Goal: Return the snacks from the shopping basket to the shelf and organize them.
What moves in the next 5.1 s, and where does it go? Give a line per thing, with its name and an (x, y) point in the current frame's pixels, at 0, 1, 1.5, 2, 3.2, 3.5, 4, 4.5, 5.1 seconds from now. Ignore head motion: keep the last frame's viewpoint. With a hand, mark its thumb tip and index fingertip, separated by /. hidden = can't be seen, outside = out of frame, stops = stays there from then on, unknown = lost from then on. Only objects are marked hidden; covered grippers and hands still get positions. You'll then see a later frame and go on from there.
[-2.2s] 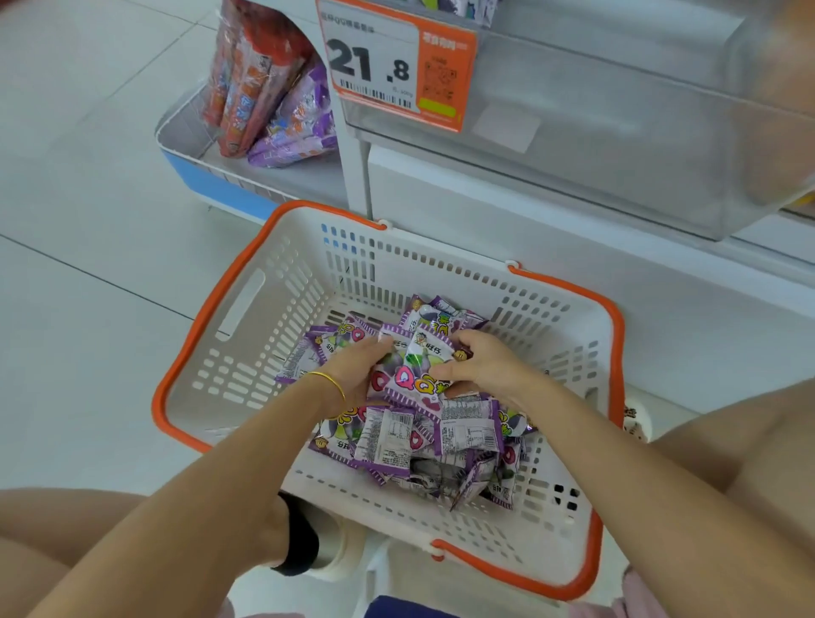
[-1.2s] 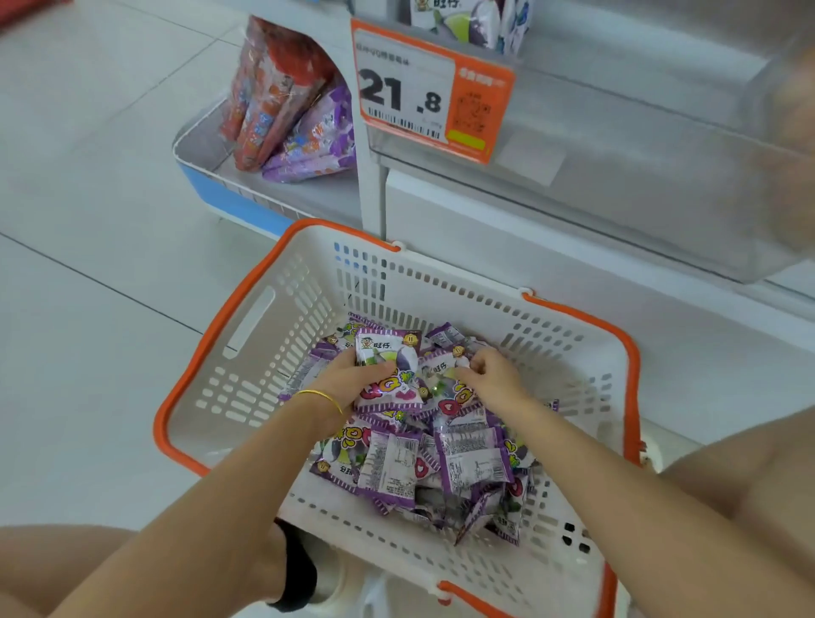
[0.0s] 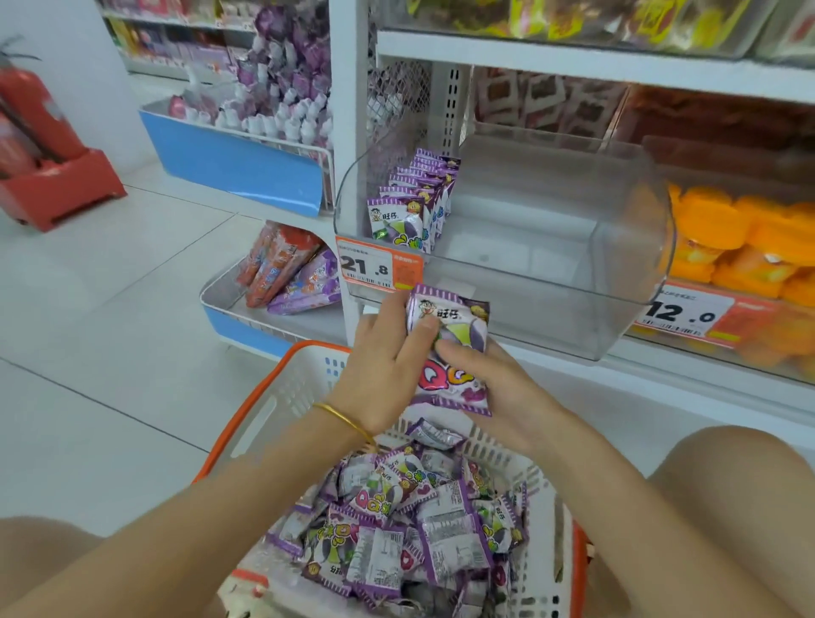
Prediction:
purple QQ candy packets: (448, 350) (401, 230) (389, 235) (389, 235) (389, 235) (389, 235) (389, 235) (389, 235) (380, 234)
purple QQ candy packets: hidden hidden hidden hidden (406, 471) (412, 428) (400, 369) (469, 195) (415, 198)
purple QQ candy packet: hidden hidden hidden hidden (447, 475) (459, 425) (438, 389) (513, 213) (460, 217)
left hand: (431, 311)/(428, 307) (373, 235)/(355, 184) (365, 251)/(344, 206) (363, 414)/(361, 396) (403, 454)/(395, 449) (405, 405)/(402, 409) (405, 340)/(396, 330) (393, 205)/(404, 199) (398, 212)/(386, 210)
right hand: (422, 346)/(416, 328) (393, 254)/(419, 235) (402, 232)/(419, 225) (430, 444)/(419, 426) (443, 471)/(454, 468) (447, 431)/(443, 422) (416, 385)/(416, 360) (486, 206)/(486, 182) (439, 210)/(435, 196)

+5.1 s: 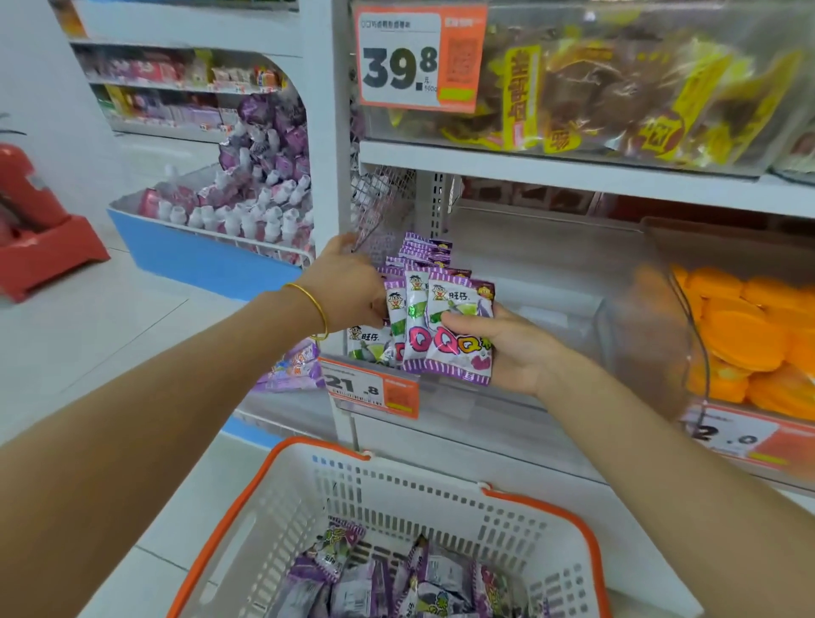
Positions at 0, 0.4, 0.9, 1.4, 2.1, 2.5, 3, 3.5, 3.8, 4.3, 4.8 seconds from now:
purple QQ candy packets: (407, 316) (393, 329) (389, 335) (397, 345) (381, 352) (382, 355) (385, 356) (384, 360) (370, 353) stops
purple QQ candy packet: (458, 329) (448, 338) (468, 335) (464, 332) (446, 340) (453, 338) (453, 339) (455, 337) (457, 332) (485, 306) (473, 276)
left hand: (389, 317)/(375, 311) (368, 287)/(375, 293) (396, 302)/(401, 282) (392, 327)/(397, 310) (382, 331)/(395, 314) (373, 338)/(382, 336) (374, 335)/(386, 339) (381, 349)/(391, 358) (405, 310)/(407, 305) (424, 316)/(425, 289) (419, 315)/(428, 297)
right hand: (435, 323)/(429, 304) (427, 339)/(417, 329) (452, 337)/(431, 328) (447, 326)/(445, 326) (433, 336)/(431, 326) (435, 307)/(432, 316) (436, 309)/(435, 322) (444, 304)/(438, 316) (449, 301)/(441, 311) (471, 314)/(483, 303) (476, 273)/(484, 283)

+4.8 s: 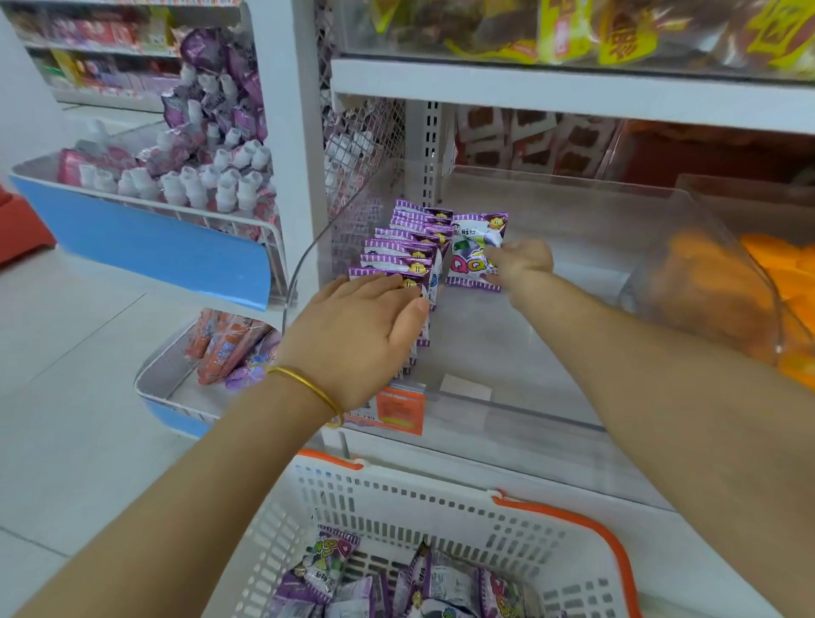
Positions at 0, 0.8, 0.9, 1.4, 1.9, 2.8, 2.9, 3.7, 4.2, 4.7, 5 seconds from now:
left hand: (422, 303)/(428, 279) (454, 513)/(459, 474) (438, 592)/(443, 558) outside/(415, 608) outside outside outside outside/(431, 617) outside outside outside
right hand: (480, 248)/(491, 259) (471, 577)/(467, 571) (481, 593)/(481, 587) outside outside/(461, 592) outside outside (540, 602)/(561, 578) outside outside outside

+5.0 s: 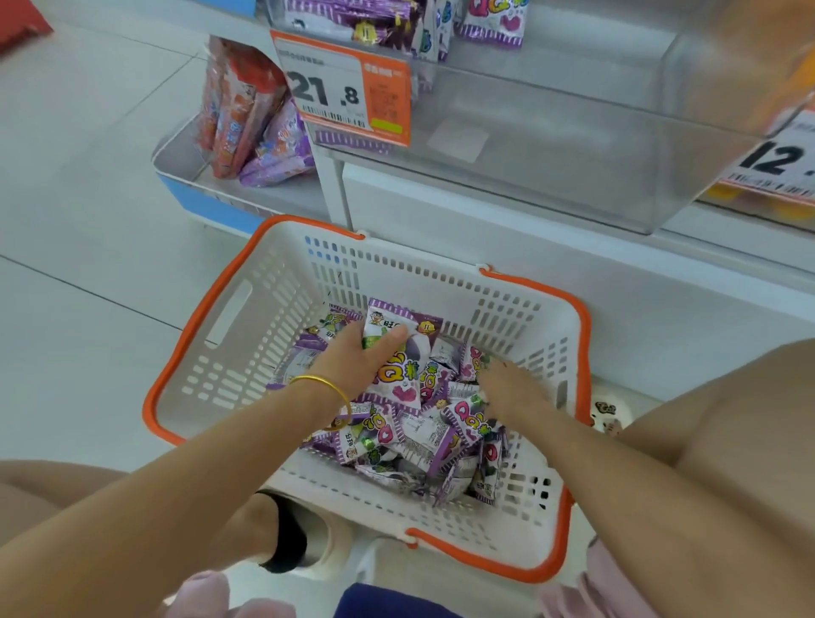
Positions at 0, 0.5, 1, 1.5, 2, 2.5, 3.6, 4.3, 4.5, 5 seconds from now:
purple QQ candy packets: (399, 354) (390, 335) (410, 310) (526, 34) outside outside hidden outside stops
purple QQ candy packet: (475, 364) (441, 371) (429, 310) (525, 40) outside outside hidden (483, 2) stops
purple QQ candy packets: hidden hidden hidden hidden hidden hidden (470, 403) (432, 339) (439, 334) (393, 325)
left hand: (410, 319)/(393, 338) (377, 301)/(374, 322) (416, 268)/(390, 280) outside/(454, 68) (406, 36)/outside (407, 35)/(389, 0) (363, 313)/(369, 290) (427, 351)/(416, 312) (442, 328)/(426, 309) (380, 312)/(395, 312)
right hand: (482, 407)/(490, 392) (436, 366)/(431, 324) (429, 255)/(445, 242) (497, 77)/(477, 28) (460, 16)/(499, 9) (454, 34)/(496, 20) (472, 413)/(456, 365) (428, 338)/(452, 330) (433, 317)/(459, 315) (409, 325)/(403, 295)

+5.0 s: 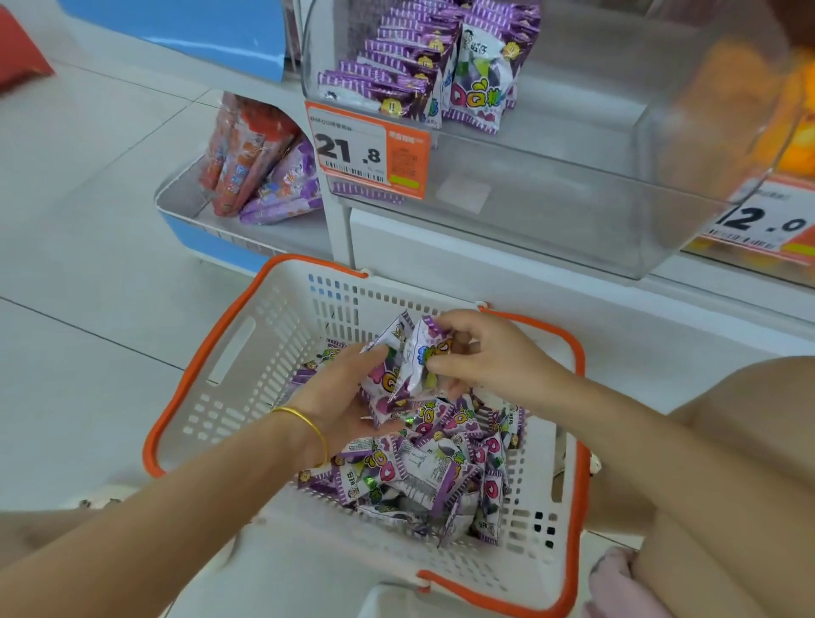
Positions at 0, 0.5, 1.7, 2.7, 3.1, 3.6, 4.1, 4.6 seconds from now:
purple QQ candy packets: (405, 363) (415, 371) (350, 352) (345, 371) (367, 373) (397, 378) (367, 353) (403, 362)
purple QQ candy packet: hidden hidden (416, 407) (418, 388) (449, 359) (454, 410) (475, 351) (434, 367)
left hand: (392, 351)/(404, 350) (381, 360)/(398, 368) (351, 327)/(349, 338) (344, 348)/(343, 353) (362, 340)/(344, 356) (410, 353)/(369, 335) (363, 329)/(338, 334) (390, 333)/(375, 338)
right hand: (422, 364)/(415, 334) (424, 336)/(425, 316) (437, 352)/(442, 353) (412, 391)/(434, 353) (445, 336)/(458, 317) (433, 346)/(428, 342) (467, 355)/(459, 333) (430, 337)/(434, 330)

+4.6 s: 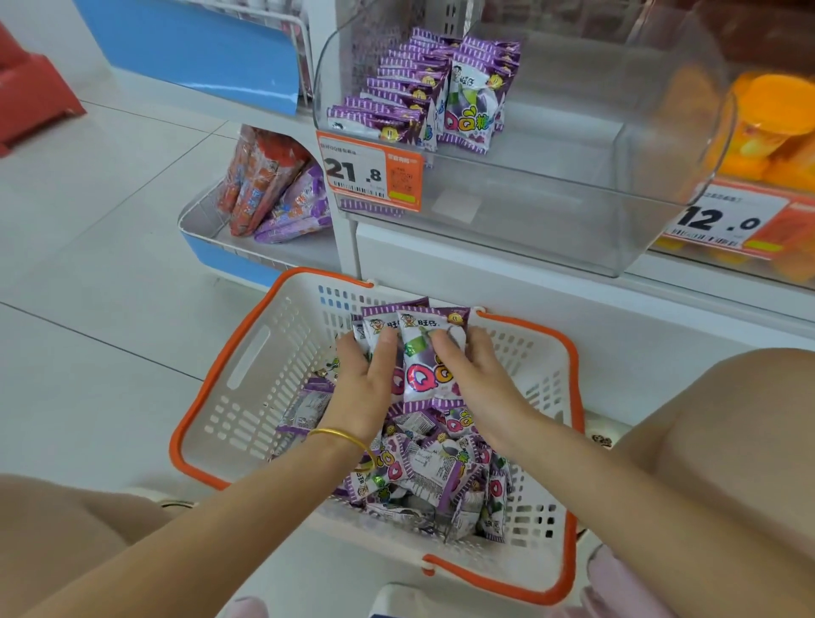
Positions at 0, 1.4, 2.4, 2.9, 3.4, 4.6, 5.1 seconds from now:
purple QQ candy packets: (405, 357) (462, 135) (461, 146) stops
purple QQ candy packet: (433, 359) (459, 133) (457, 163) stops
purple QQ candy packets: hidden hidden (432, 373) (438, 399) (438, 392) (435, 399) (456, 359)
left hand: (392, 329)/(380, 336) (394, 179)/(382, 116) (385, 293)/(389, 251) (343, 394)/(356, 358) (351, 406)/(360, 376) (372, 388)/(381, 363) (432, 379)/(433, 372)
right hand: (428, 331)/(432, 327) (433, 135)/(474, 123) (445, 251)/(436, 232) (456, 406)/(482, 400) (439, 397)/(450, 390) (432, 400)/(453, 399) (462, 354)/(445, 347)

